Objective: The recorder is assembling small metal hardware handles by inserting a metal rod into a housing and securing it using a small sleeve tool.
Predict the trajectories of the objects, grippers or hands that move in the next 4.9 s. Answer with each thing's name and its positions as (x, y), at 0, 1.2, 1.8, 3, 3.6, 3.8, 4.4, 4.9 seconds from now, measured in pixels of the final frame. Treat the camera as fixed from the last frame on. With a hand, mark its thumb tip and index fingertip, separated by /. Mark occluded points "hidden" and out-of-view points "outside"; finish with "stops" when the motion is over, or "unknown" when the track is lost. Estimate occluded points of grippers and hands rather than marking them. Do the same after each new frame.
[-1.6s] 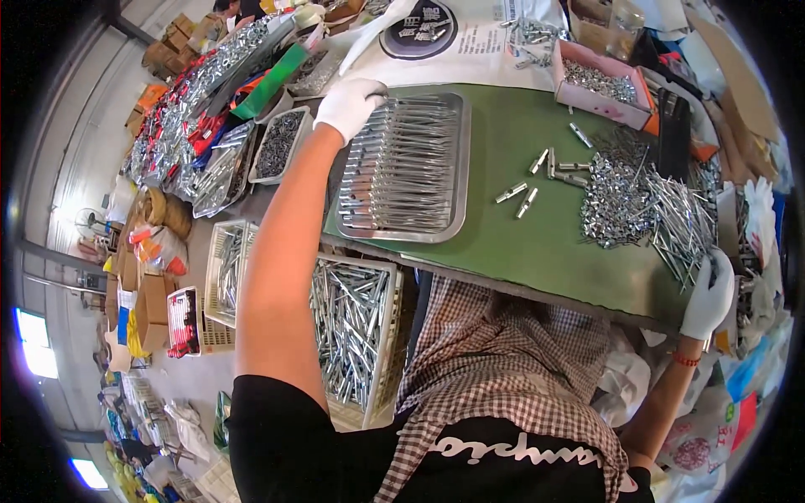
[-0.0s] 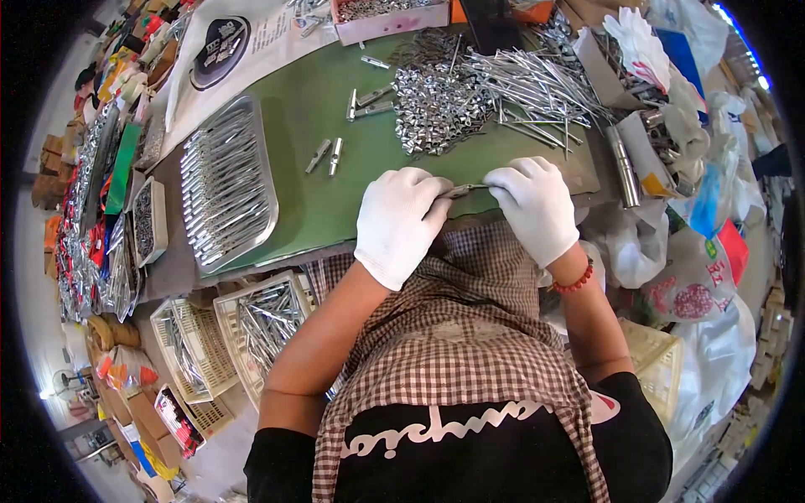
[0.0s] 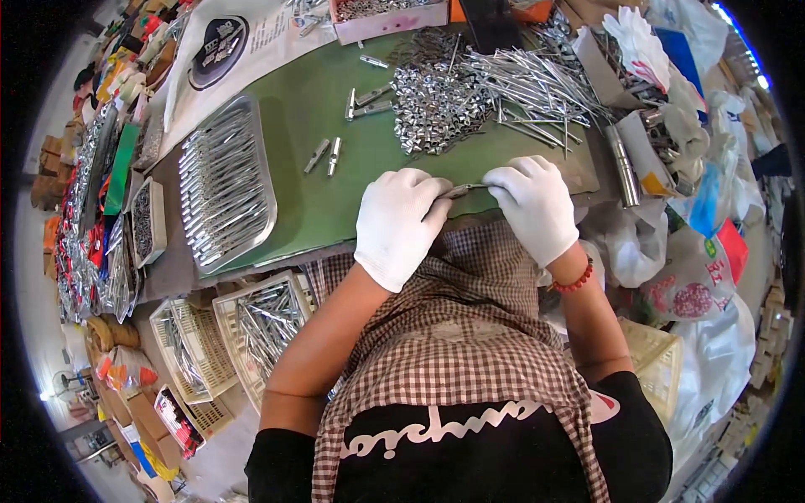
short metal handle housing: (455, 191) (457, 194) (442, 197) (453, 172) (174, 173) (182, 138) hidden hidden
thin metal rod: (481, 186) (486, 183) hidden (486, 164) (169, 146) (198, 115) hidden hidden
left hand: (444, 204)/(446, 190) (442, 204)/(443, 188) (442, 204)/(435, 194) (444, 181)/(441, 170) (171, 184)/(175, 167) (179, 146)/(184, 141) (185, 129)/(192, 123) (176, 155)/(179, 133)
right hand: (497, 188)/(491, 180) (496, 165)/(490, 158) (463, 192)/(463, 185) (537, 145)/(537, 134) (519, 122)/(507, 112) (520, 119)/(507, 109) (533, 120)/(520, 109) (527, 125)/(510, 115)

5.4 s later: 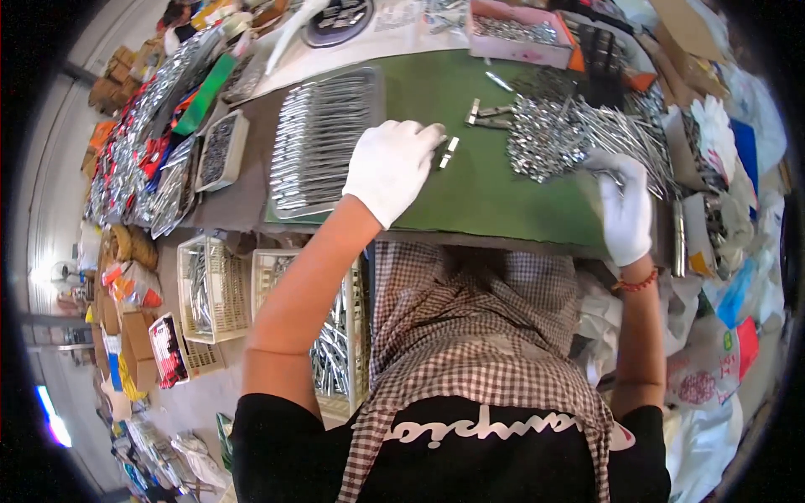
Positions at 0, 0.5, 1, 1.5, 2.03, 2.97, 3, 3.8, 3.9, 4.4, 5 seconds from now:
cylindrical steel sleeve tool: (679, 236) (679, 236) (679, 236) (679, 236) (679, 236) (679, 236) (679, 236) (678, 219) (679, 227) (561, 241) hidden
short metal handle housing: (438, 142) (535, 218) (539, 222) (539, 223) (538, 221) (539, 221) (539, 220) (541, 221) (543, 220) (535, 220) (547, 219)
thin metal rod: (594, 172) (551, 220) (553, 224) (563, 221) (564, 219) (559, 216) (559, 217) (575, 217) (576, 216) (580, 212) (576, 220)
left hand: (424, 147)/(431, 133) (512, 225)/(525, 213) (526, 230)/(531, 217) (528, 231)/(533, 217) (527, 230)/(533, 215) (530, 229)/(532, 217) (529, 229)/(532, 217) (526, 226)/(533, 213) (529, 226)/(534, 213) (526, 225)/(531, 212) (542, 221)/(540, 216)
right hand: (599, 180)/(599, 167) (569, 228)/(564, 217) (563, 223)/(561, 218) (565, 182)/(566, 178) (564, 180)/(565, 176) (560, 217)/(555, 213) (560, 217)/(554, 213) (669, 234)/(687, 210) (668, 240)/(688, 215) (552, 265)/(576, 216) (640, 206)/(639, 194)

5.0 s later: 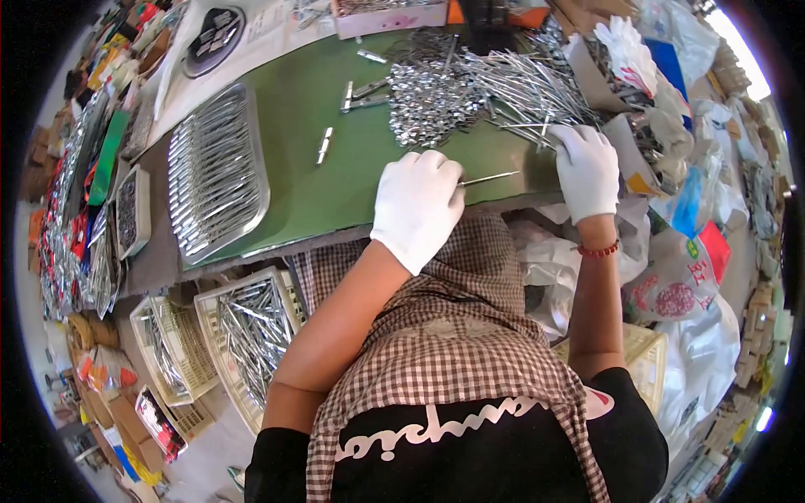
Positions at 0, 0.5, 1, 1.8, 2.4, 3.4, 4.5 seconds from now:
short metal handle housing: (458, 185) (189, 227) (196, 218) hidden hidden hidden hidden
short metal handle housing: (324, 145) (324, 145) (324, 145) (445, 194) (447, 193) (451, 191) (436, 189)
thin metal rod: (492, 177) (209, 208) (224, 202) hidden hidden hidden hidden
thin metal rod: hidden hidden (554, 144) (475, 189) (470, 186) (464, 187) (477, 193)
left hand: (455, 188)/(451, 183) (197, 235)/(188, 227) (197, 229)/(192, 212) (430, 206)/(434, 194) (438, 204)/(437, 187) (437, 203)/(434, 193) (436, 202)/(433, 196)
right hand: (562, 145)/(558, 134) (578, 124)/(577, 114) (558, 150)/(559, 135) (496, 192)/(495, 185) (490, 179)/(486, 173) (465, 191)/(459, 183) (606, 170)/(615, 146)

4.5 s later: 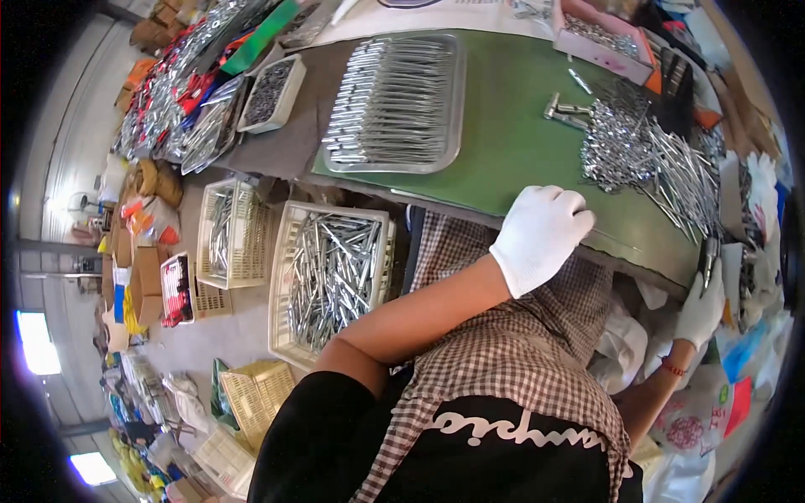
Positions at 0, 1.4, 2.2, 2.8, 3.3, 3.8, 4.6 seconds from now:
short metal handle housing: (585, 220) (598, 239) hidden hidden hidden hidden hidden
left hand: (580, 231)/(580, 225) (585, 240)/(590, 230) (313, 124)/(322, 108) (309, 156)/(317, 129) (480, 283)/(491, 260) (438, 274)/(446, 267) (526, 106)/(526, 94)
right hand: (703, 276)/(719, 259) (696, 269)/(713, 255) (699, 268)/(716, 259) (769, 279)/(778, 279) (490, 138)/(492, 118) (556, 218)/(545, 201) (665, 164)/(666, 158)

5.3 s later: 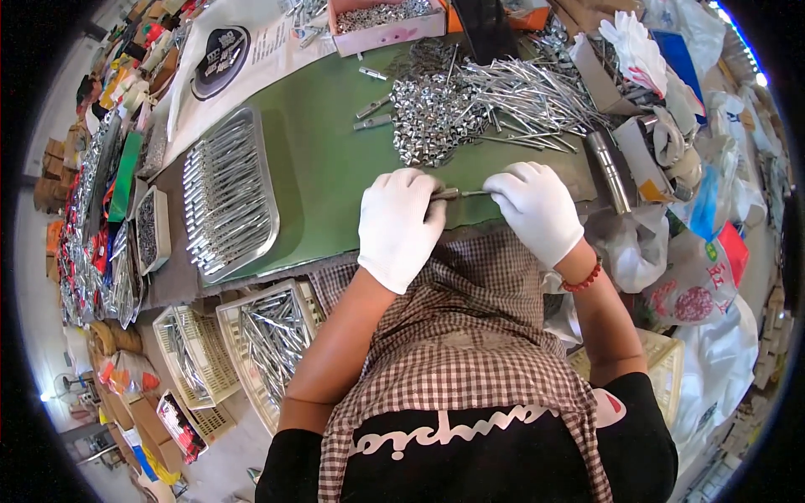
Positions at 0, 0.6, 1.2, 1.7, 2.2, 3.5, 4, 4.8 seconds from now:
short metal handle housing: (444, 194) (455, 202) (456, 203) (442, 206) (454, 203) (457, 203) (193, 243) (198, 223)
thin metal rod: (475, 192) (476, 198) (476, 196) (485, 192) (494, 188) (491, 186) (233, 219) (233, 202)
left hand: (439, 199)/(437, 192) (448, 215)/(448, 202) (447, 215)/(449, 201) (445, 218)/(441, 212) (446, 212)/(447, 199) (458, 207)/(454, 200) (217, 233)/(214, 225) (209, 219)/(193, 208)
right hand: (499, 196)/(491, 188) (493, 187)/(490, 180) (485, 186)/(478, 181) (463, 211)/(461, 206) (574, 176)/(585, 138) (594, 173)/(608, 146) (550, 137)/(547, 126) (544, 141)/(546, 132)

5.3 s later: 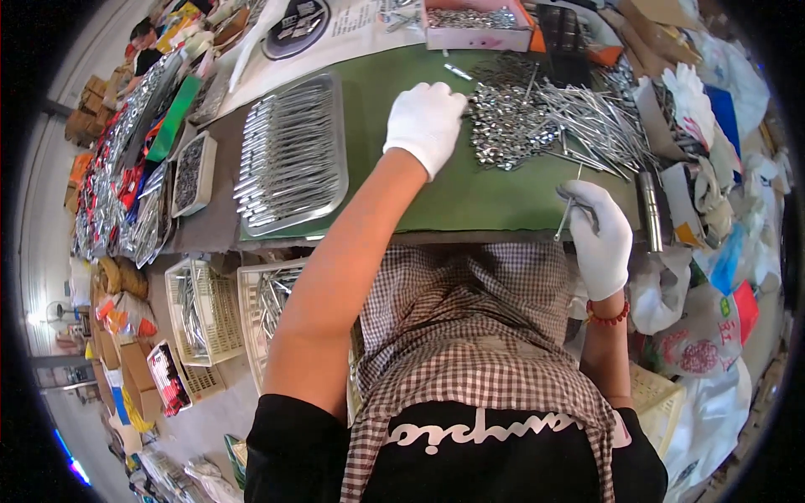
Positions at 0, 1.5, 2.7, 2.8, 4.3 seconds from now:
short metal handle housing: (465, 107) (521, 210) (519, 209) (517, 209) hidden
thin metal rod: (566, 214) (545, 206) (542, 206) (550, 203) hidden
left hand: (456, 117)/(454, 110) (511, 219)/(513, 207) (508, 219)/(510, 207) (508, 219)/(511, 206) (409, 191)/(408, 179)
right hand: (574, 206)/(569, 190) (546, 159)/(545, 155) (566, 210)/(558, 178) (591, 207)/(591, 174) (616, 158)/(629, 151)

